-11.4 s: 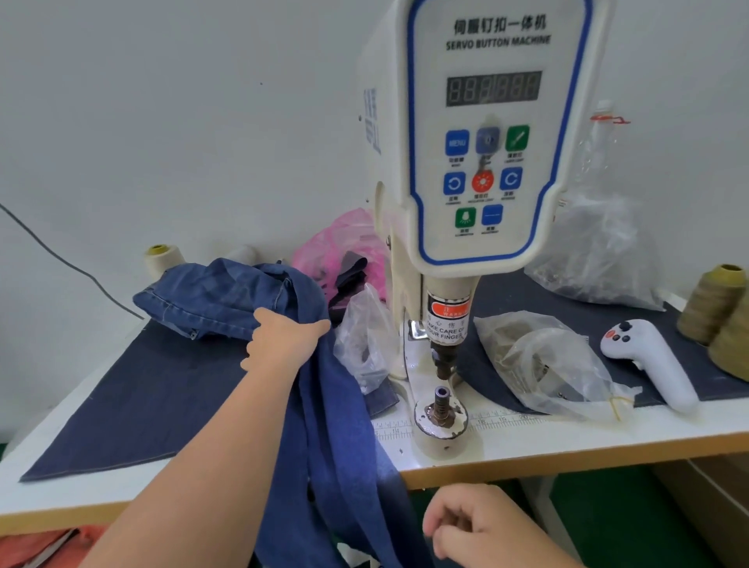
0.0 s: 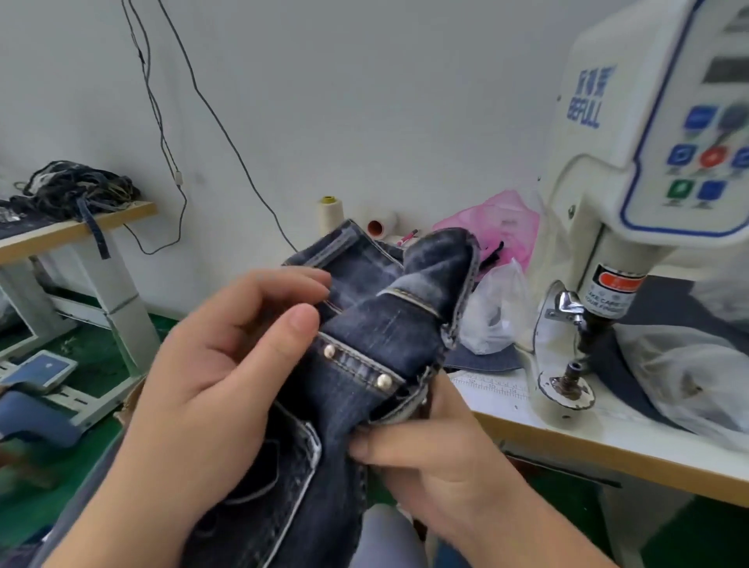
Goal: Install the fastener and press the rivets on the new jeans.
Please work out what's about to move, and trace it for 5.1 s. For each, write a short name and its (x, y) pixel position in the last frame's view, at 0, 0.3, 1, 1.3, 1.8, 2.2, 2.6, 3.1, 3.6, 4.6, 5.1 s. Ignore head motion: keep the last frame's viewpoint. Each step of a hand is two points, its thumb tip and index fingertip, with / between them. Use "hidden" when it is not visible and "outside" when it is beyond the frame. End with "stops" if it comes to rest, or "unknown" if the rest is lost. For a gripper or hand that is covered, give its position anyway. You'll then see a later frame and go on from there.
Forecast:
jeans with butterfly pocket: (322, 410) (399, 366) (427, 342) (422, 322) (377, 265) (348, 300) (358, 345) (365, 328) (366, 332) (382, 324) (382, 324)
left hand: (306, 317)/(326, 297) (372, 307)/(370, 327) (410, 183)/(426, 202) (428, 349)/(430, 308) (351, 222)/(338, 233) (335, 229)/(334, 230) (354, 273)/(339, 279) (364, 233)/(370, 238) (434, 292)/(437, 277) (462, 321)/(470, 322) (462, 320)/(466, 325)
right hand: (335, 452)/(308, 352) (500, 368)/(461, 277) (446, 319)/(469, 249) (458, 250)/(476, 184) (417, 180)/(442, 120) (409, 257)/(410, 217) (438, 372)/(423, 357) (452, 417)/(447, 405) (530, 413)/(520, 417) (628, 409)/(624, 407) (630, 411)/(626, 407)

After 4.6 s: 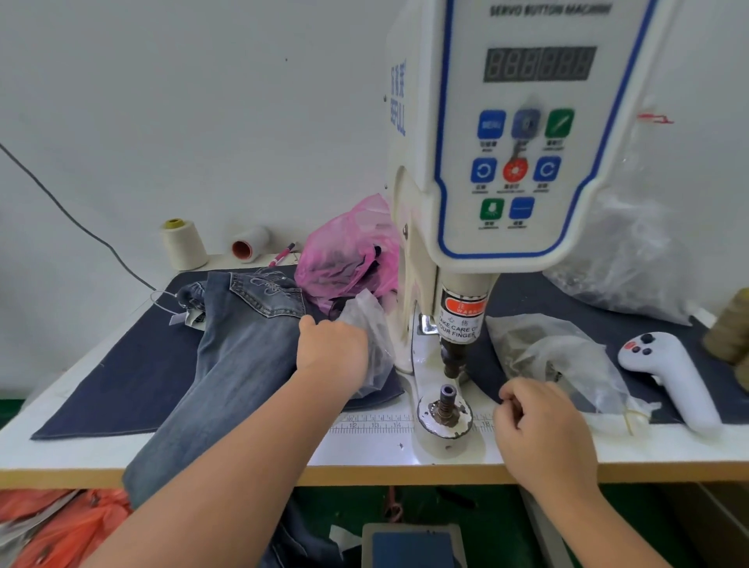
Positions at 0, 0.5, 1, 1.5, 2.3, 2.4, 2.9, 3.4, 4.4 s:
small metal fastener: hidden hidden hidden hidden (432, 374) (435, 377) (441, 382) (445, 387) (449, 391)
left hand: (340, 349)/(351, 347) (339, 350)/(344, 354) (348, 351)/(355, 353) (356, 343)/(359, 352) (422, 376)/(426, 386) (428, 379)/(428, 391) (436, 382)/(431, 401) (435, 378)/(427, 395) (432, 367)/(419, 388)

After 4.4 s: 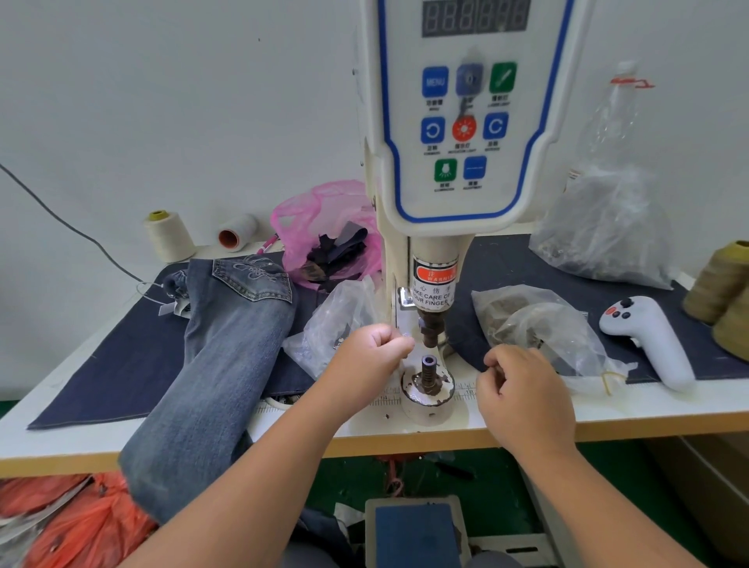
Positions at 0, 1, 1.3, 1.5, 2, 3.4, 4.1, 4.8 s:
jeans with butterfly pocket: (219, 375) (219, 375) (219, 375) (219, 375) (219, 375) (219, 375) (219, 375) (240, 371)
small metal rivet: hidden hidden hidden (510, 321) (443, 344) (431, 346) hidden hidden
left hand: (414, 340)/(402, 361) (332, 338)/(328, 329) (332, 336)/(328, 331) (331, 337)/(327, 330) (378, 345)/(383, 350) (432, 359)/(430, 350) (395, 356)/(419, 351) (251, 290)/(233, 298)
right hand: (494, 375)/(488, 371) (532, 341)/(533, 355) (531, 332)/(531, 351) (515, 319)/(506, 334) (450, 345)/(437, 360) (453, 384)/(443, 375) (444, 396)/(434, 389) (429, 438)/(417, 431)

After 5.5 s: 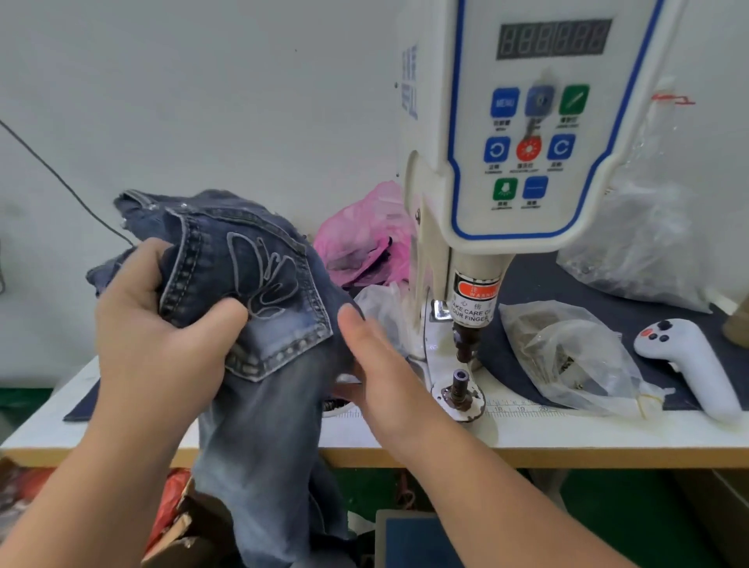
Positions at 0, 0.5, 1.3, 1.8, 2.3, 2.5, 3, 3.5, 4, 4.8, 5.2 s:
jeans with butterfly pocket: (263, 375) (360, 453) (508, 522) (513, 556) (454, 526) (466, 532) (507, 511) (484, 472) (483, 457) (473, 441) (464, 438)
left hand: (231, 309)/(218, 274) (236, 438)/(264, 423) (451, 435)/(427, 427) (534, 523)/(539, 492) (421, 465)/(377, 443) (438, 500)/(384, 456) (456, 510)/(468, 483) (443, 402)/(440, 407) (436, 382)/(445, 373) (454, 365)/(459, 350) (466, 355)/(464, 332)
right hand: (326, 311)/(311, 319) (422, 467)/(426, 351) (564, 562)/(564, 450) (516, 546)/(491, 462) (517, 532)/(540, 506) (545, 547)/(525, 494) (544, 453)/(525, 418) (516, 375)/(518, 372) (512, 358)/(520, 353) (509, 354)/(505, 333) (501, 444)/(513, 331)

